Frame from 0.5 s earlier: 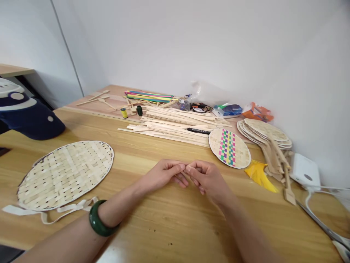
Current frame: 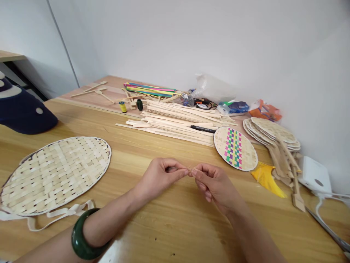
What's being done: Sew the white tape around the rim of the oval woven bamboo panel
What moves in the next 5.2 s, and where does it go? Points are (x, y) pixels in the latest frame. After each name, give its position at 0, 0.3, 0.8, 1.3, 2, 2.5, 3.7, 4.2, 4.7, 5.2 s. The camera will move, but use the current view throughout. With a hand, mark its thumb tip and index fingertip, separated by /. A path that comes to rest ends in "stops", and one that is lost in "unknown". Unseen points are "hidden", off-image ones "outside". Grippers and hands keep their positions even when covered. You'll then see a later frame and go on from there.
sewing needle with yellow thread: (190, 172) (189, 170) (186, 167) (185, 166) (184, 169) (186, 171) (184, 169) (185, 170) (185, 171) (183, 169)
left hand: (191, 171)/(190, 176) (188, 168)/(187, 174) (187, 165)/(185, 171) (186, 164)/(184, 171) (183, 167)/(184, 172) stops

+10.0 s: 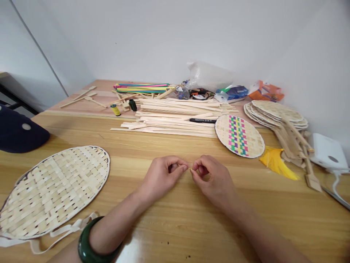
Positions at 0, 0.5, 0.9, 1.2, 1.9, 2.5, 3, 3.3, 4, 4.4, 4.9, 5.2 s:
sewing needle with yellow thread: (189, 168) (188, 165) (191, 167) (193, 164) (190, 161) (190, 161) (189, 143) (164, 137) (160, 173) outside outside (143, 234)
left hand: (188, 166)/(188, 171) (185, 163)/(184, 169) (188, 168)/(190, 175) (187, 165)/(188, 172) (184, 161)/(184, 167) (182, 161)/(182, 165) (150, 144)/(149, 148) (26, 141)/(40, 142) outside outside outside outside
right hand: (195, 170)/(195, 173) (195, 167)/(198, 171) (196, 164)/(201, 157) (200, 160)/(207, 156) (199, 163)/(195, 161) (200, 161)/(199, 163) (226, 144)/(225, 143) (250, 141)/(246, 138) (247, 145)/(243, 143) outside/(102, 257) outside/(91, 258) unknown

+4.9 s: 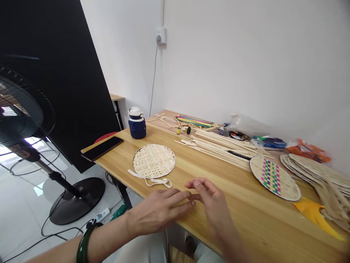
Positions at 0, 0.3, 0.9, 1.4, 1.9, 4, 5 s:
plain oval woven bamboo panel: (154, 161) (154, 161) (156, 160) (191, 209) (225, 232) outside outside
white fabric tape: (153, 180) (153, 180) (153, 180) (156, 181) (181, 182) (177, 180) (160, 181)
sewing needle with yellow thread: (191, 193) (208, 190) (234, 186) (219, 182) (240, 203) hidden outside
left hand: (181, 210)/(192, 202) (138, 154)/(137, 149) (147, 148)/(146, 147) (180, 172)/(182, 171) (185, 183)/(185, 184) (151, 157)/(146, 159) (206, 229)/(208, 226)

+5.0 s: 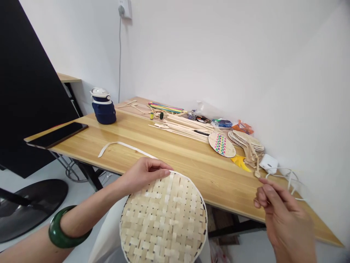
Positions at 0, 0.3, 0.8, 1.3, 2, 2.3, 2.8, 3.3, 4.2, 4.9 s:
plain oval woven bamboo panel: (164, 219) (170, 227) (169, 230) (170, 233) (170, 234) (170, 235) (170, 237) stops
white fabric tape: (134, 148) (136, 149) (137, 150) (140, 153) (142, 154) stops
sewing needle with yellow thread: (259, 181) (192, 188) (186, 195) stops
left hand: (172, 172)/(174, 173) (179, 180)/(182, 181) (177, 179)/(180, 181) (177, 175)/(177, 177) (176, 178)/(175, 185) (178, 185)/(182, 187) (172, 189)/(181, 186) (165, 190)/(179, 189) (176, 183)/(170, 194) (167, 192)/(176, 189)
right hand: (260, 184)/(257, 180) (200, 189)/(194, 192) (190, 197)/(185, 202) (190, 197)/(185, 202) stops

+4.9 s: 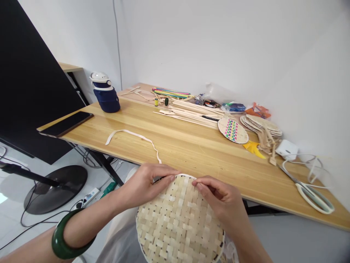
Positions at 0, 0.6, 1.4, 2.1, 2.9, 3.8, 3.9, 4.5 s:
plain oval woven bamboo panel: (180, 222) (178, 221) (178, 222) (178, 219) stops
sewing needle with yellow thread: (192, 183) (191, 181) (191, 181) (210, 171) (193, 185) (194, 182) (195, 181) (192, 181)
left hand: (175, 178)/(184, 176) (186, 170)/(189, 172) (186, 175)/(183, 180) (185, 175)/(183, 179) (182, 175)/(180, 181) (176, 171)/(170, 188) (175, 173)/(176, 184) (174, 165)/(177, 170)
right hand: (197, 184)/(192, 186) (196, 183)/(190, 184) (195, 184)/(190, 186) (215, 174)/(210, 175) (197, 185)/(191, 188) (199, 183)/(193, 187) stops

